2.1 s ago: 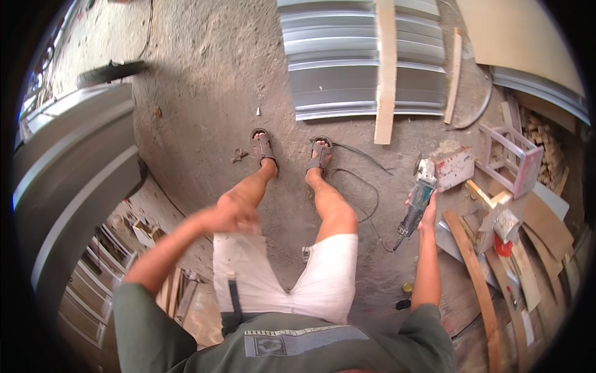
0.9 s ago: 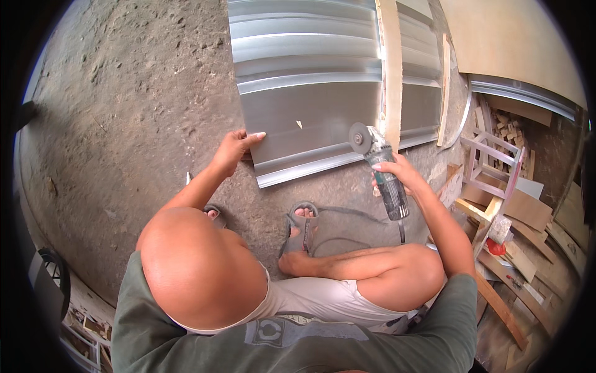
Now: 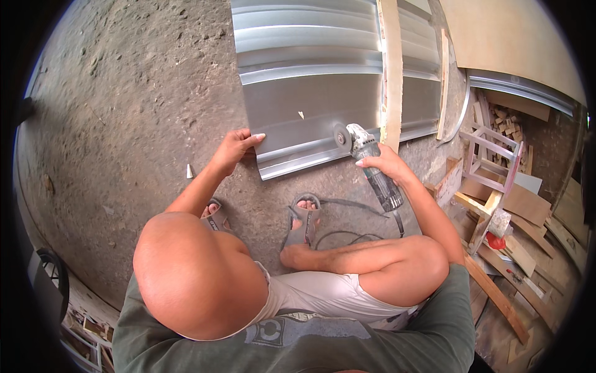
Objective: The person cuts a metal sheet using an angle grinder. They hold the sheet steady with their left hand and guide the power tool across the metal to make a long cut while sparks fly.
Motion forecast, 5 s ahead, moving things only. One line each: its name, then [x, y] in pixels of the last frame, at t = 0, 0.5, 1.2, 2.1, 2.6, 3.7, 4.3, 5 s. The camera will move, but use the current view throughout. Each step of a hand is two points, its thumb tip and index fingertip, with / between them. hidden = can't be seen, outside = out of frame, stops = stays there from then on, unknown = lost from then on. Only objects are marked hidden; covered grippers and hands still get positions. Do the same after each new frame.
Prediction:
corded angle grinder: [372, 166] [371, 167] [372, 166] [370, 161] [369, 161] [368, 155] [368, 152] [367, 148]
right hand: [360, 164]/[362, 151] [359, 165]/[361, 151] [360, 162]/[361, 151] [358, 158]/[358, 148] [357, 159]/[360, 150] [357, 152]/[359, 144] [355, 149]/[358, 140] [354, 144]/[358, 136]

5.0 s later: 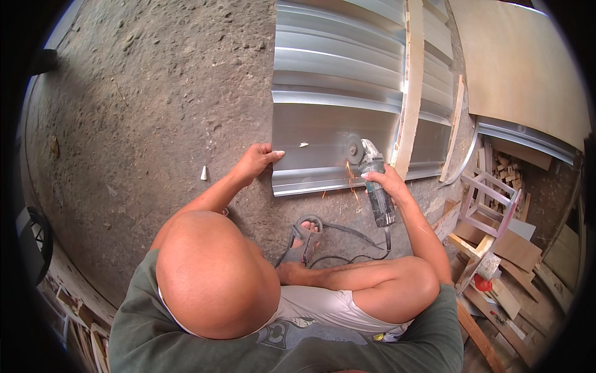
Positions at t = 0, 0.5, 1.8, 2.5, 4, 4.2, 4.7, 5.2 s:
corded angle grinder: [375, 181] [375, 178] [376, 168] [379, 161] [379, 153] [379, 152] [378, 150] [379, 145]
right hand: [365, 176]/[368, 168] [365, 172]/[369, 165] [366, 162]/[371, 157] [368, 154]/[371, 149] [369, 147]/[372, 142] [369, 145]/[373, 142] [369, 143]/[373, 140] [370, 137]/[373, 134]

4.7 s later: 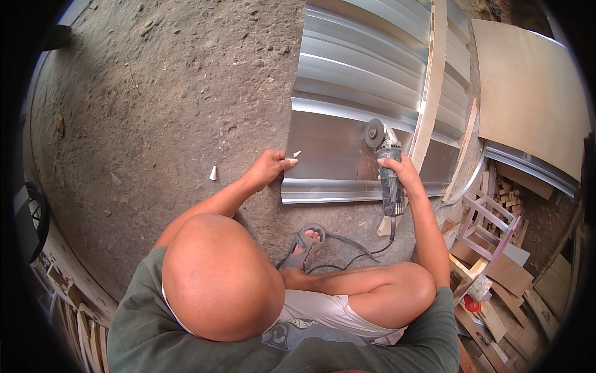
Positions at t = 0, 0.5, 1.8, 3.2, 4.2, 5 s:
corded angle grinder: [389, 168] [391, 163] [393, 153] [394, 145] [393, 145] [394, 140]
right hand: [381, 161]/[384, 157] [383, 155]/[386, 151] [383, 145]/[386, 143] [385, 136]/[386, 135] [385, 135]/[385, 134] [387, 131]/[388, 131]

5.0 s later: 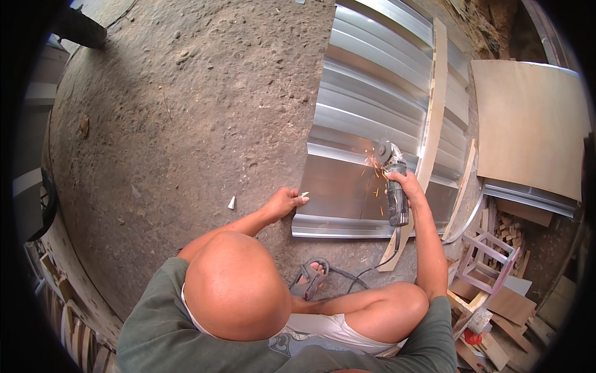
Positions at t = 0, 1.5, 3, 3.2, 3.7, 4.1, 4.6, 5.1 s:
corded angle grinder: [396, 183] [416, 172] [434, 211] [435, 212] [419, 195] [416, 192] [409, 195] [410, 192]
left hand: [307, 198]/[309, 203] [308, 206]/[305, 213] [317, 86]/[304, 96] [313, 95]/[302, 104] [328, 87]/[317, 96] [333, 88]/[323, 95] stops
right hand: [389, 175]/[390, 175] [413, 160]/[413, 161] [431, 200]/[436, 193] [431, 204]/[432, 197] [415, 187]/[423, 188] [410, 188]/[417, 183] [402, 189]/[410, 184] [404, 188]/[410, 183]

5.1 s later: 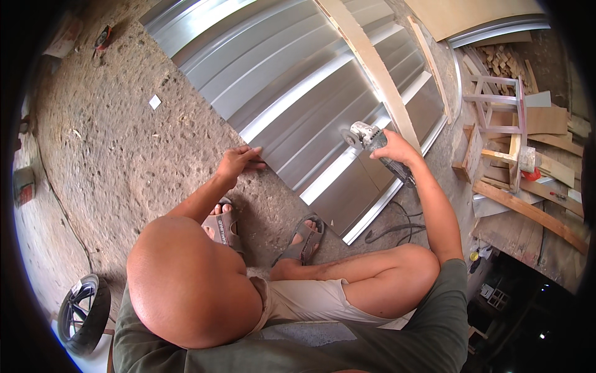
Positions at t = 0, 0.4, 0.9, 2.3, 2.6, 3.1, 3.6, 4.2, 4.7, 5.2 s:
corded angle grinder: [382, 149] [383, 148] [378, 146] [379, 142] [378, 139] [378, 136] [377, 134] [375, 131] [372, 129] [372, 126]
right hand: [374, 156]/[378, 136] [373, 155]/[377, 133] [371, 153]/[373, 134] [371, 147]/[372, 129] [371, 146]/[372, 127] [369, 142]/[369, 125] [367, 140]/[368, 123] [365, 137]/[365, 119] [363, 134]/[364, 117] [361, 130]/[362, 115]

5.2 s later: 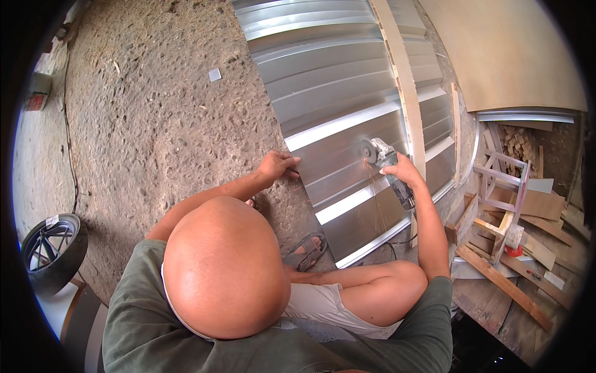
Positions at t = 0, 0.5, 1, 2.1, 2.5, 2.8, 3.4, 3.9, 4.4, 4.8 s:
corded angle grinder: [392, 170] [391, 166] [389, 164] [389, 157] [388, 154] [387, 153] [390, 138] [395, 132] [391, 147] [389, 150]
left hand: [299, 158]/[298, 166] [300, 158]/[297, 166] [300, 159]/[297, 166] [301, 158]/[297, 167] [299, 158]/[296, 168] [300, 158]/[297, 168] [301, 160]/[298, 169] [316, 185]/[313, 192] [282, 152]/[279, 161] [289, 145]/[288, 150]
right hand: [382, 171]/[386, 158] [381, 167]/[387, 151] [381, 165]/[388, 149] [380, 156]/[384, 141] [379, 153]/[382, 137] [378, 151]/[382, 136] [380, 136]/[382, 122] [387, 132]/[389, 116] [383, 150]/[386, 131] [382, 152]/[385, 133]

